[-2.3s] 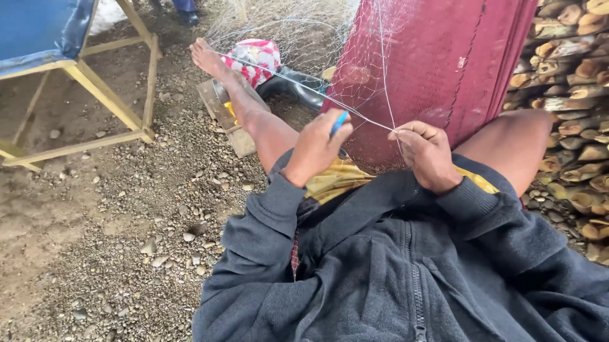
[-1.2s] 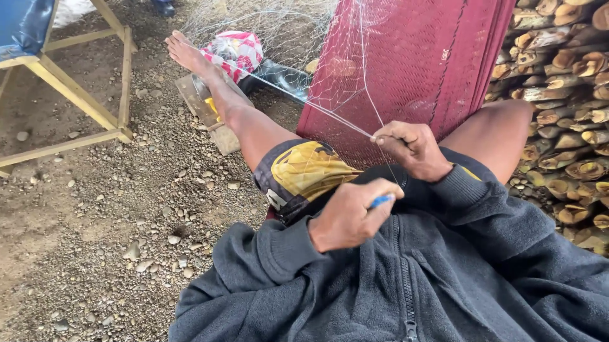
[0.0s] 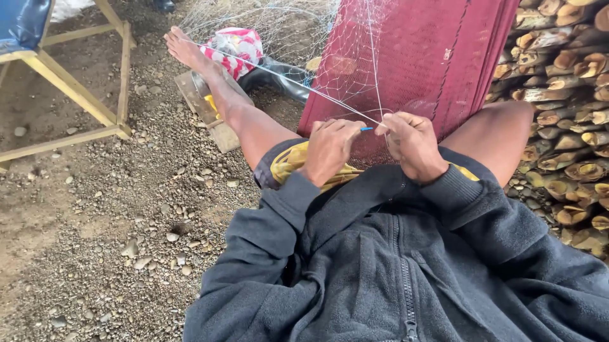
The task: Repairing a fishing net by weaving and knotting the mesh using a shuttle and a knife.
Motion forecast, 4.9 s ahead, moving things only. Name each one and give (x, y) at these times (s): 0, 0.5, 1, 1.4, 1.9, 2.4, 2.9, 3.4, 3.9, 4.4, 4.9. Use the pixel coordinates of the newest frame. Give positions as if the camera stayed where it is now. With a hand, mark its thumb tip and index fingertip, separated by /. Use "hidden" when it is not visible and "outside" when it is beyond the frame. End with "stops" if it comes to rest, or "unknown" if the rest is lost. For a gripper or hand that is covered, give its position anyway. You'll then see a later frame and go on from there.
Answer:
blue netting shuttle: (363, 129) (371, 118) (349, 110) (362, 129) (369, 121) (317, 105) (335, 140) (404, 199) (430, 222) (285, 86) (262, 83)
left hand: (358, 133)/(365, 125) (363, 123)/(355, 115) (335, 106)/(343, 99) (357, 134)/(360, 127) (366, 126)/(371, 112) (308, 91)/(319, 83) (332, 142)/(344, 145) (401, 206)/(403, 198) (415, 223)/(411, 226) (282, 93)/(293, 100) (258, 91)/(278, 97)
right hand: (384, 117)/(376, 128) (379, 119)/(372, 127) (379, 122)/(372, 130) (381, 122)/(372, 129) (378, 124)/(371, 131) (380, 123)/(372, 130) (389, 119)/(382, 123) (391, 123)/(383, 126) (382, 133)/(375, 135) (387, 121)/(379, 124) (378, 125)/(364, 127)

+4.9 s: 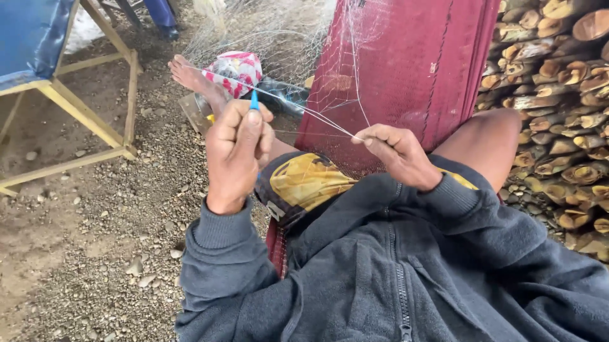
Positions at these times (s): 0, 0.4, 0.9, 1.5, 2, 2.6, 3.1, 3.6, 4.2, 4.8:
blue netting shuttle: (254, 103) (282, 178) (434, 295) (453, 272) (332, 154) (335, 149) (330, 156) (351, 151) (372, 141) (364, 161)
white mesh fishing net: (309, 62) (310, 70) (302, 79) (301, 80) (305, 77) (311, 86) (314, 80) (311, 75) (312, 72) (316, 74)
left hand: (250, 111)/(269, 115) (278, 177)/(287, 186) (403, 276)/(409, 281) (434, 260)/(426, 264) (354, 156)/(355, 148) (364, 148)/(368, 142) (356, 152)/(360, 146) (343, 154)/(352, 143) (360, 141)/(359, 119) (374, 138)/(376, 131)
right hand: (366, 137)/(353, 139) (366, 148)/(360, 145) (359, 171)/(350, 162) (356, 168)/(349, 163) (374, 141)/(366, 147) (379, 143)/(373, 149) (380, 141)/(372, 142) (383, 146)/(373, 133) (375, 144)/(365, 145) (371, 148)/(368, 145)

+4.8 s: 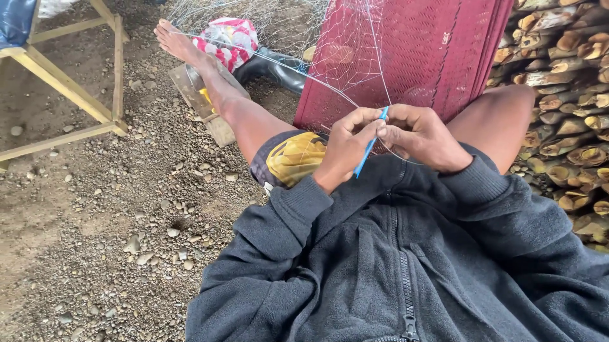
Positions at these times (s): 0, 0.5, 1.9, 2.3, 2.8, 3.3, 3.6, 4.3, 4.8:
blue netting shuttle: (370, 144) (343, 83) (362, 125) (363, 127) (340, 113) (492, 229) (408, 131) (363, 123) (357, 134)
left hand: (381, 120)/(384, 111) (330, 71)/(334, 65) (358, 125)/(363, 118) (361, 128)/(364, 121) (332, 95)/(335, 88) (474, 216)/(490, 213) (387, 136)/(408, 121) (359, 125)/(361, 121) (361, 125)/(365, 109)
right hand: (378, 131)/(376, 128) (373, 133)/(369, 123) (386, 128)/(371, 126) (385, 127)/(375, 126) (389, 128)/(371, 125) (376, 123)/(367, 121) (393, 126)/(377, 129) (388, 114)/(370, 125) (385, 114)/(369, 125)

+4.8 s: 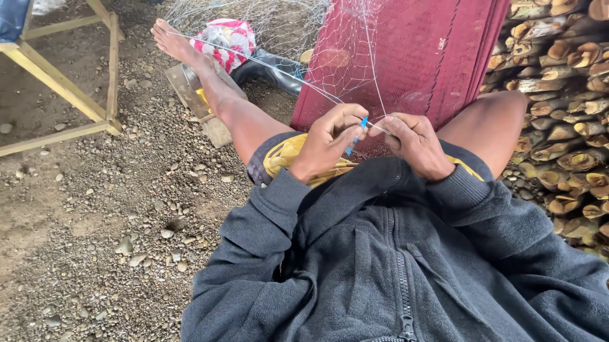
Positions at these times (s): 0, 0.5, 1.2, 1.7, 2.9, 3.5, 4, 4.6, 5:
blue netting shuttle: (357, 136) (311, 99) (240, 100) (211, 113) (357, 125) (379, 111) (370, 134) (358, 129) (364, 128)
left hand: (361, 127)/(365, 111) (290, 86)/(295, 79) (214, 80)/(225, 78) (179, 94)/(196, 94) (353, 130)/(357, 127) (380, 116)/(381, 105) (361, 149)/(375, 140) (357, 133)/(358, 124) (362, 130)/(358, 126)
right hand: (385, 117)/(368, 127) (379, 127)/(370, 130) (375, 133)/(369, 132) (375, 130)/(370, 130) (398, 110)/(381, 131) (391, 109)/(381, 133) (393, 105)/(377, 124) (391, 111)/(375, 132) (389, 112)/(374, 132)

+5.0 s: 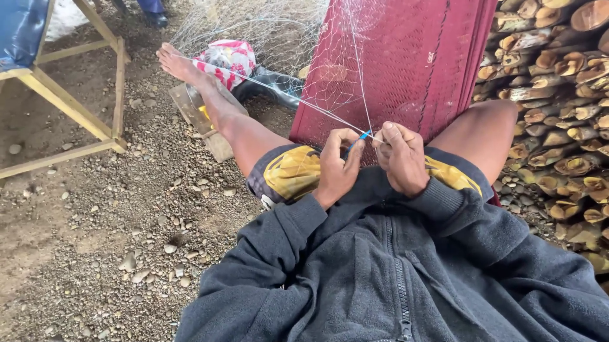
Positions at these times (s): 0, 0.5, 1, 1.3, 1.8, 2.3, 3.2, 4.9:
blue netting shuttle: (362, 138) (363, 139) (363, 135) (363, 137) (359, 138) (361, 139) (353, 119) (404, 217)
left hand: (359, 140)/(356, 136) (361, 139)/(357, 130) (359, 137)/(358, 122) (357, 137)/(359, 121) (355, 138)/(357, 122) (357, 141)/(357, 124) (335, 113)/(343, 107) (481, 267)/(492, 265)
right hand: (385, 122)/(371, 142) (384, 124)/(371, 143) (384, 123)/(370, 143) (386, 122)/(371, 142) (387, 124)/(373, 143) (387, 123)/(371, 144) (382, 130)/(376, 134) (374, 151)/(373, 151)

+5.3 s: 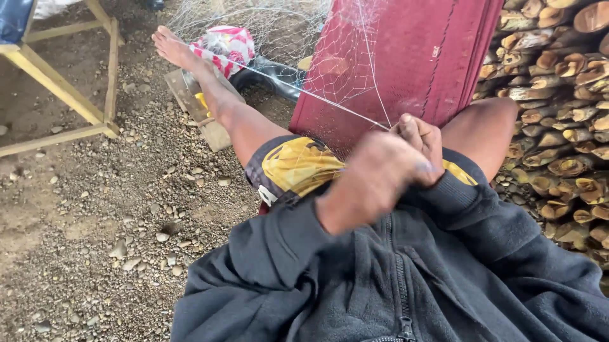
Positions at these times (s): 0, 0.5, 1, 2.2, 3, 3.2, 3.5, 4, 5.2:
blue netting shuttle: (422, 167) (378, 134) (378, 129) (378, 135) (374, 139) (379, 131) (385, 117) (384, 146) (381, 166)
left hand: (409, 174)/(426, 164) (375, 135)/(374, 131) (384, 128)/(382, 116) (373, 135)/(373, 131) (373, 140)/(371, 131) (372, 133)/(371, 119) (386, 123)/(388, 114) (376, 143)/(389, 137) (378, 173)/(382, 165)
right hand: (403, 116)/(389, 140) (412, 115)/(392, 142) (403, 118)/(387, 145) (403, 121)/(388, 149) (405, 121)/(389, 150) (401, 123)/(384, 149) (395, 126)/(380, 150) (385, 140)/(380, 148) (413, 106)/(412, 132)

